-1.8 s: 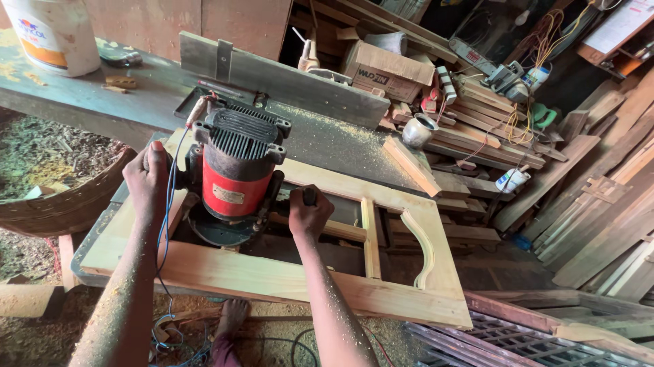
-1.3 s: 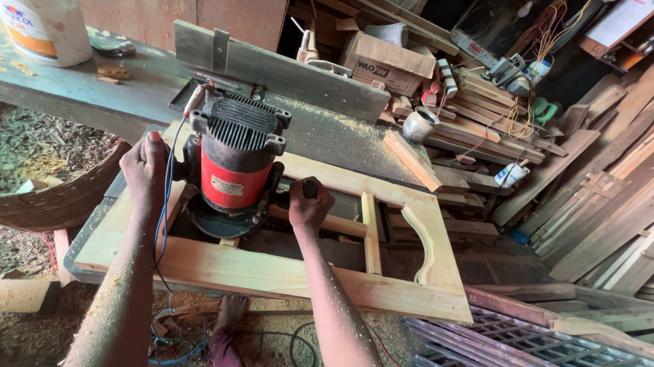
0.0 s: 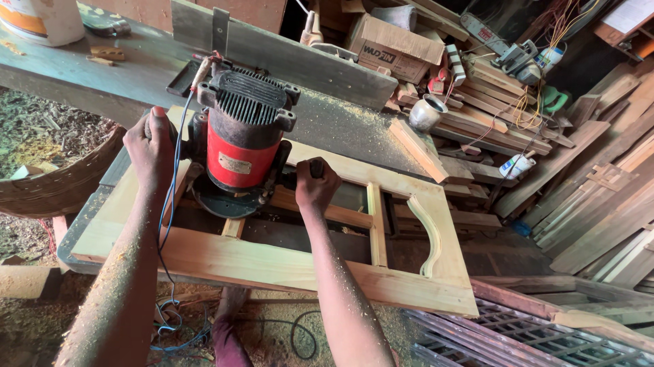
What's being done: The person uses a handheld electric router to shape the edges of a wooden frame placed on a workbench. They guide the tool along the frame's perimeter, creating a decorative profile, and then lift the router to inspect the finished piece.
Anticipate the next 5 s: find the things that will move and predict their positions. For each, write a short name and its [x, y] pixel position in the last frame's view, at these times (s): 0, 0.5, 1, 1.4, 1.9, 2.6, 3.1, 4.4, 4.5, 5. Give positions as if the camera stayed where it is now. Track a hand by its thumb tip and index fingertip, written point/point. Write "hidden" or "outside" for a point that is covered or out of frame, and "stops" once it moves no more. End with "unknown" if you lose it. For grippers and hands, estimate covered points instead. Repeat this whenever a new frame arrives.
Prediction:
red and black electric router: [243, 145] [246, 139] [250, 128] [255, 122] [260, 116] [265, 108] [264, 98] [267, 98] [265, 96] [261, 96]
left hand: [156, 108]/[162, 135] [162, 101]/[164, 131] [168, 92]/[169, 121] [171, 94]/[173, 116] [169, 103]/[167, 102] [185, 103]/[178, 95] [188, 102]/[180, 78] [197, 110]/[180, 89] [195, 109]/[185, 93] [190, 104]/[183, 94]
right hand: [305, 163]/[307, 171] [309, 156]/[313, 168] [312, 147]/[314, 158] [315, 141]/[313, 151] [317, 136]/[315, 146] [319, 130]/[318, 142] [320, 122]/[318, 133] [317, 109]/[316, 120] stops

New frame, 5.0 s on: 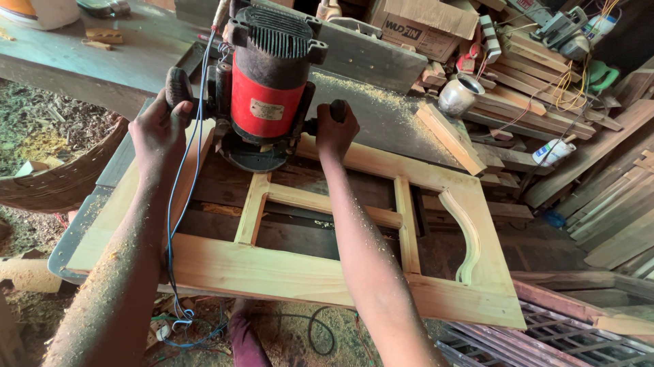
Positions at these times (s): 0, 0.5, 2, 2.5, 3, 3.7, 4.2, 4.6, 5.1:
red and black electric router: [267, 90] [259, 85] [236, 91] [245, 91] [261, 93] [269, 94] [263, 93] [257, 91] [247, 88]
left hand: [188, 102]/[180, 90] [178, 96]/[166, 77] [146, 96]/[139, 90] [157, 95]/[149, 85] [180, 101]/[169, 91] [191, 111]/[173, 88] [185, 106]/[171, 88] [176, 105]/[164, 85] [166, 103]/[151, 88]
right hand: [326, 105]/[329, 117] [320, 105]/[324, 119] [301, 100]/[302, 112] [308, 99]/[307, 110] [322, 100]/[322, 113] [329, 104]/[328, 117] [325, 106]/[327, 119] [320, 104]/[321, 117] [311, 102]/[313, 114]

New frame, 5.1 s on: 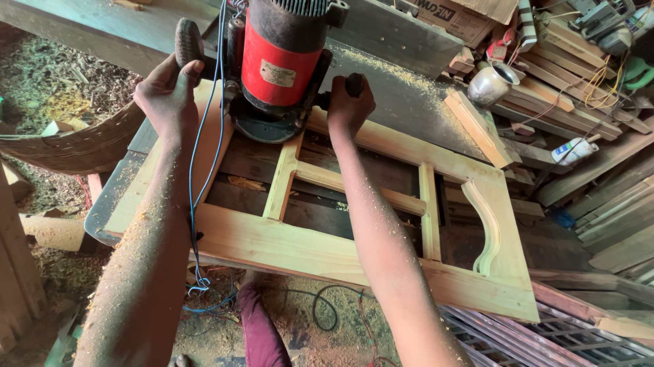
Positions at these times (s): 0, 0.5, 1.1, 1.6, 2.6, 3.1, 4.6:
red and black electric router: [279, 56] [270, 53] [261, 49] [266, 50] [264, 50] [273, 55] [293, 56]
left hand: [196, 62]/[183, 45] [187, 59]/[173, 46] [177, 55]/[165, 46] [189, 53]/[167, 71] [183, 61]/[171, 43] [193, 56]/[188, 49] [224, 50]/[216, 41]
right hand: [342, 78]/[342, 90] [334, 72]/[336, 85] [326, 67]/[327, 80] [322, 56]/[321, 65] [322, 55]/[324, 68] [331, 61]/[331, 73] [351, 95]/[354, 105]

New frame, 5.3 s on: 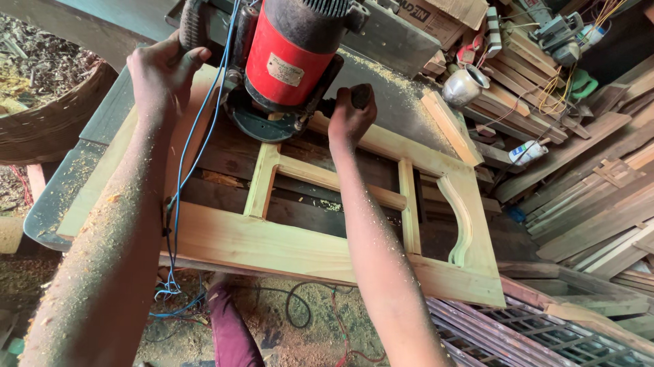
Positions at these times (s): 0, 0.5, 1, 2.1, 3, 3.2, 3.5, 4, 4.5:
red and black electric router: [289, 55] [277, 51] [259, 45] [235, 32] [231, 61] [229, 79] [219, 95] [212, 115] [227, 82]
left hand: [203, 54]/[187, 22] [192, 45]/[176, 18] [171, 37]/[151, 9] [142, 25]/[133, 9] [125, 52]/[121, 32] [120, 71]/[110, 47] [109, 89]/[94, 70] [94, 108]/[78, 84] [128, 84]/[106, 75]
right hand: [345, 90]/[348, 101] [336, 84]/[340, 95] [322, 77]/[328, 91] [304, 72]/[310, 83] [301, 101]/[310, 110] [297, 115]/[303, 121] [292, 128]/[300, 137] [288, 149]/[298, 160] [297, 113]/[307, 123]

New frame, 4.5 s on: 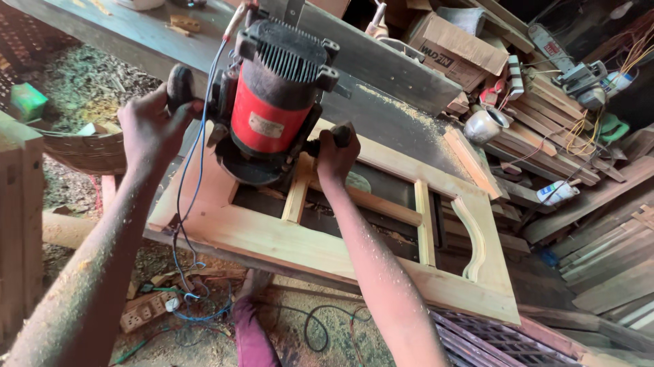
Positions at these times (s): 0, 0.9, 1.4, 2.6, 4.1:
red and black electric router: [271, 105] [277, 95] [258, 128] [234, 169] [290, 189]
left hand: [200, 104]/[185, 98] [208, 86]/[194, 85] [178, 122]/[165, 119] [145, 141]/[150, 137] [225, 129]/[239, 141]
right hand: [326, 132]/[333, 141] [329, 121]/[335, 129] [318, 154]/[325, 165] [303, 195]/[311, 206] [341, 224]/[346, 231]

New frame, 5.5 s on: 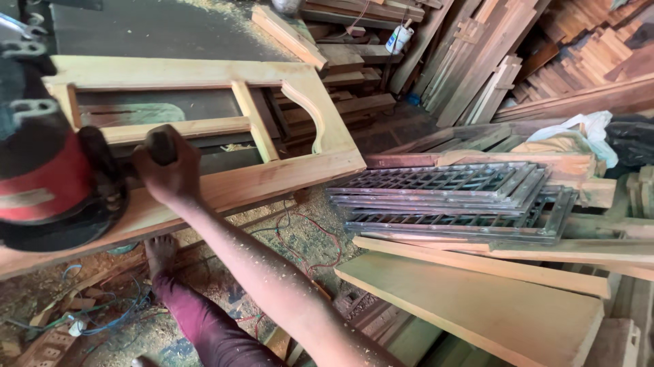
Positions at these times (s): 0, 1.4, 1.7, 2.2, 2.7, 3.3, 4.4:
red and black electric router: [41, 168] outside outside [12, 163] [25, 182] outside hidden
left hand: [213, 225]/[218, 211] outside outside outside outside outside unknown
right hand: [139, 147]/[152, 157] [141, 115]/[137, 145] [128, 130]/[124, 149] [118, 113]/[105, 126] [134, 129]/[127, 137] outside unknown

